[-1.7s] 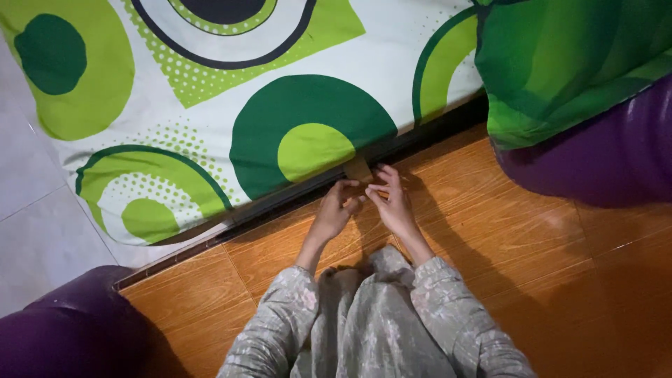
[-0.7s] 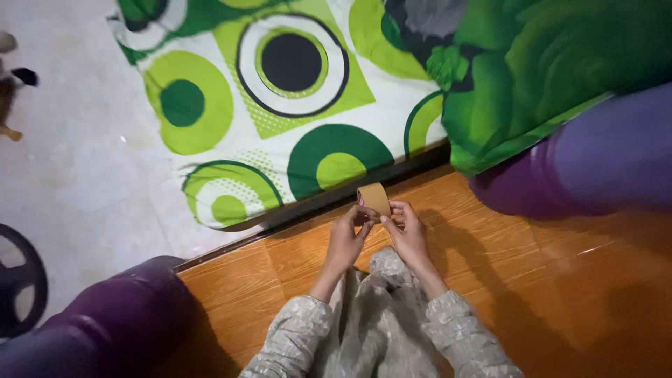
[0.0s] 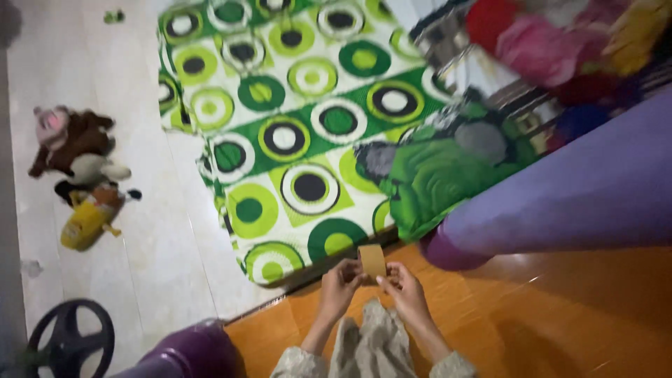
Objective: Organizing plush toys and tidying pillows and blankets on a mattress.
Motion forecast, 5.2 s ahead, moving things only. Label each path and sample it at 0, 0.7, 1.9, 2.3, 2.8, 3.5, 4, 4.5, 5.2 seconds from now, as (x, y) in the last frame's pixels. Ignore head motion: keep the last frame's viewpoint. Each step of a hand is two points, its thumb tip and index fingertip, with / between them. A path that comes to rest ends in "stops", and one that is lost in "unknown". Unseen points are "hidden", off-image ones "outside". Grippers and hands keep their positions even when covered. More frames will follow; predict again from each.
roll of brown packing tape: (372, 262) (452, 287) outside outside hidden hidden hidden hidden hidden
left hand: (364, 275)/(361, 267) (438, 298)/(431, 279) outside outside unknown
right hand: (379, 277)/(382, 271) (462, 304)/(460, 288) outside outside unknown

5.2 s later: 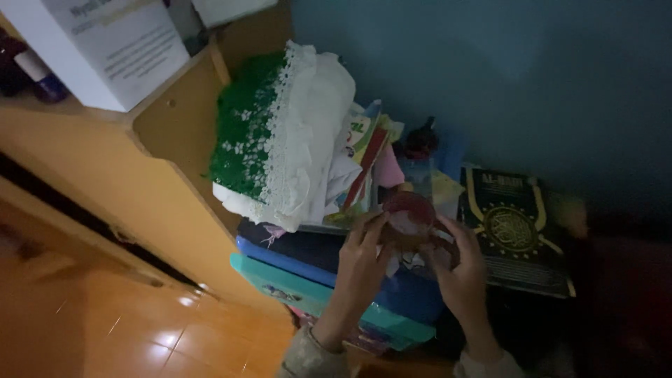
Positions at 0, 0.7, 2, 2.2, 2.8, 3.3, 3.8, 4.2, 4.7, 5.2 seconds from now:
left hand: (389, 241)/(385, 214) (333, 287)/(321, 256) outside outside outside outside outside unknown
right hand: (426, 246)/(438, 216) (399, 275)/(415, 246) outside outside outside outside outside outside outside outside

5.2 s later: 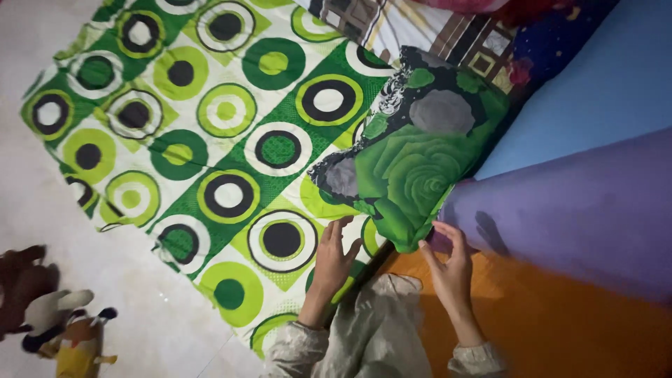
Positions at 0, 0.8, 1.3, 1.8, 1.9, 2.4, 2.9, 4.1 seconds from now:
green rose-patterned pillow: (415, 152) (415, 152) (412, 162) (412, 162) (412, 163) (407, 169) (385, 198) (331, 281)
left hand: (361, 241)/(350, 218) (370, 215)/(355, 203) (377, 209)/(358, 199) (381, 205)/(362, 199) (381, 205)/(362, 200) (374, 209)/(355, 204) (348, 240)/(325, 229) (281, 340)/(241, 317)
right hand: (423, 242)/(436, 224) (405, 216)/(419, 203) (401, 212)/(421, 198) (399, 211)/(420, 198) (399, 212)/(419, 198) (404, 214)/(431, 203) (418, 215)/(420, 215) (389, 271)/(382, 266)

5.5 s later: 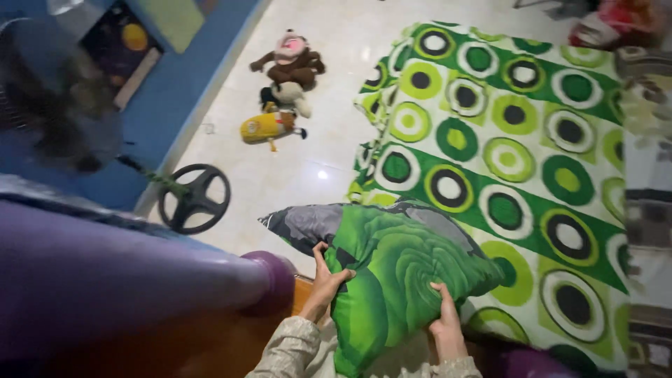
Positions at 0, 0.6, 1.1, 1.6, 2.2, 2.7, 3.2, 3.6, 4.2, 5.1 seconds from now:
green rose-patterned pillow: (386, 268) (304, 235) (285, 202) (282, 163) (273, 144) (258, 121) (254, 102) (263, 80) (264, 70) (269, 97)
left hand: (353, 272)/(331, 246) (265, 240)/(242, 222) (243, 208)/(219, 199) (247, 165)/(225, 162) (240, 142)/(223, 142) (226, 119)/(211, 119) (223, 101)/(210, 104) (233, 82)/(218, 96) (249, 86)/(247, 90) (252, 130)/(249, 130)
right hand: (434, 283)/(423, 278) (354, 233)/(347, 235) (324, 193)/(318, 199) (315, 153)/(310, 160) (304, 134)/(300, 141) (286, 114)/(284, 120) (281, 95)/(278, 102) (283, 78)/(281, 82) (277, 68)/(278, 72) (273, 102)/(276, 103)

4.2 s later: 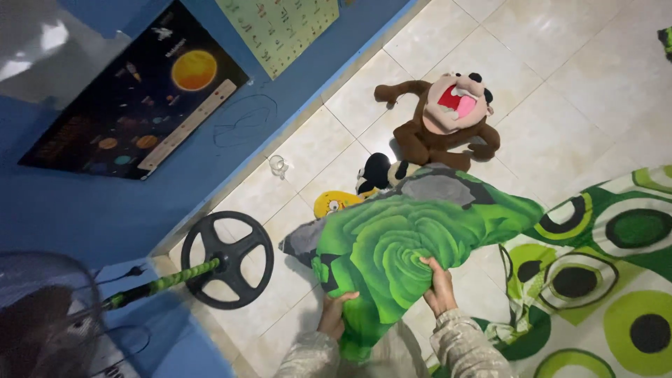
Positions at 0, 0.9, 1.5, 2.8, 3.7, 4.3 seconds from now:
green rose-patterned pillow: (399, 244) (382, 201) (385, 199) (409, 216) stops
left hand: (356, 293)/(351, 278) (333, 244)/(329, 236) (342, 242)/(323, 230) (371, 234)/(372, 223) (417, 283)/(422, 263) (529, 312)/(537, 291)
right hand: (424, 259)/(420, 253) (385, 234)/(387, 226) (380, 240)/(385, 235) (451, 244)/(455, 233) (579, 354)/(579, 324) outside

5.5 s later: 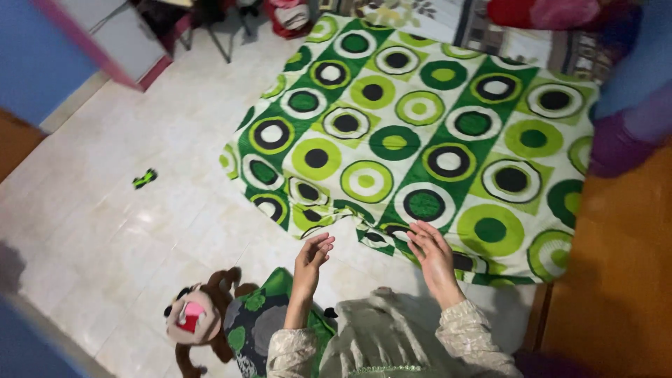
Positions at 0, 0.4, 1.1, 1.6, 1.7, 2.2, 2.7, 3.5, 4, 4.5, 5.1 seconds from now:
left hand: (326, 247)/(326, 235) (345, 238)/(348, 228) (359, 192)/(360, 185) (420, 163)/(421, 158) (432, 161)/(434, 156) (488, 145)/(493, 144) (509, 150)/(517, 149) (620, 219)/(624, 216) (644, 214)/(645, 211) (630, 159)/(630, 156) (612, 129)/(609, 129)
right hand: (424, 236)/(419, 223) (446, 242)/(442, 227) (454, 188)/(451, 177) (523, 182)/(520, 171) (536, 186)/(533, 177) (580, 203)/(580, 197) (583, 216)/(590, 209) outside outside outside outside/(666, 160)

